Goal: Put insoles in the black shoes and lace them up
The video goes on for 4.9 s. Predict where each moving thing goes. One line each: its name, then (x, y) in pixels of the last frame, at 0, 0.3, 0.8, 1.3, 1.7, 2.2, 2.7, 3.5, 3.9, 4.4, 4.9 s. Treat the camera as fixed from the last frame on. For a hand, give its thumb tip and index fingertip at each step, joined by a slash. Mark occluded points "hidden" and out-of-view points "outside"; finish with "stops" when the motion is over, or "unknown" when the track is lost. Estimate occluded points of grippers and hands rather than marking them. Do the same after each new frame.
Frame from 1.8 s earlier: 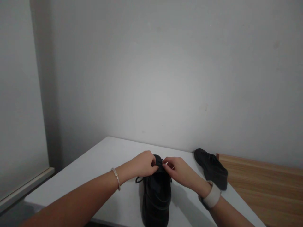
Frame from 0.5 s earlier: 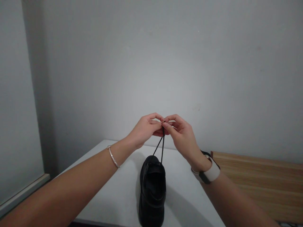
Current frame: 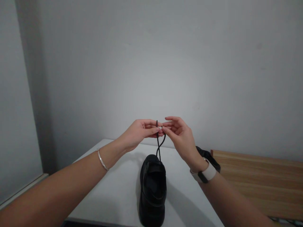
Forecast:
black shoelace: (159, 146) (155, 158) (154, 162) (155, 166) (156, 167) (157, 165) (161, 167) (161, 167) (162, 167) (158, 165) (156, 161)
left hand: (162, 128)/(163, 126) (134, 124)/(136, 126) (132, 150)/(132, 150) (146, 166)/(148, 169) (147, 167)/(149, 168) (148, 165)/(153, 167) (152, 167)/(153, 167) (152, 167)/(153, 167) (149, 168)/(153, 167) (149, 169)/(153, 169) (152, 161)/(154, 163)
right hand: (164, 127)/(167, 120) (190, 132)/(190, 127) (183, 154)/(185, 151) (164, 168)/(164, 166) (163, 167)/(163, 166) (164, 167)/(165, 168) (164, 166)/(162, 166) (164, 167)/(164, 169) (163, 166)/(164, 168) (163, 167)/(157, 170) (160, 158)/(157, 160)

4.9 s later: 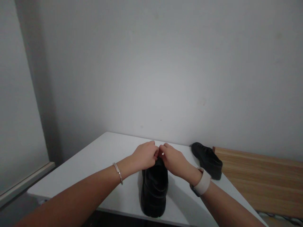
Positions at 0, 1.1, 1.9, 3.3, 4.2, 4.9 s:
black shoelace: (159, 155) (163, 146) (159, 160) (161, 161) (162, 159) (165, 154)
left hand: (155, 155)/(157, 157) (169, 139)/(165, 136) (138, 141)/(136, 142) (151, 163)/(150, 166) (151, 163)/(155, 168) (170, 149)/(167, 151)
right hand: (163, 153)/(160, 154) (166, 138)/(164, 142) (191, 150)/(194, 155) (168, 165)/(163, 166) (170, 167)/(163, 167) (165, 144)/(165, 146)

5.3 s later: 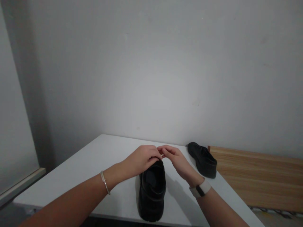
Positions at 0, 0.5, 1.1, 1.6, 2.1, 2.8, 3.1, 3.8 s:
left hand: (160, 159)/(163, 162) (157, 159)/(158, 161) (154, 152)/(152, 155) (164, 156)/(163, 159) (163, 156)/(162, 163) (157, 160)/(162, 161) (161, 160)/(162, 160) (151, 168)/(151, 163)
right hand: (161, 148)/(156, 151) (159, 155)/(159, 156) (170, 150)/(169, 153) (161, 150)/(161, 152) (166, 150)/(167, 153) (162, 157)/(159, 160) (160, 158)/(158, 161) (163, 161)/(160, 158)

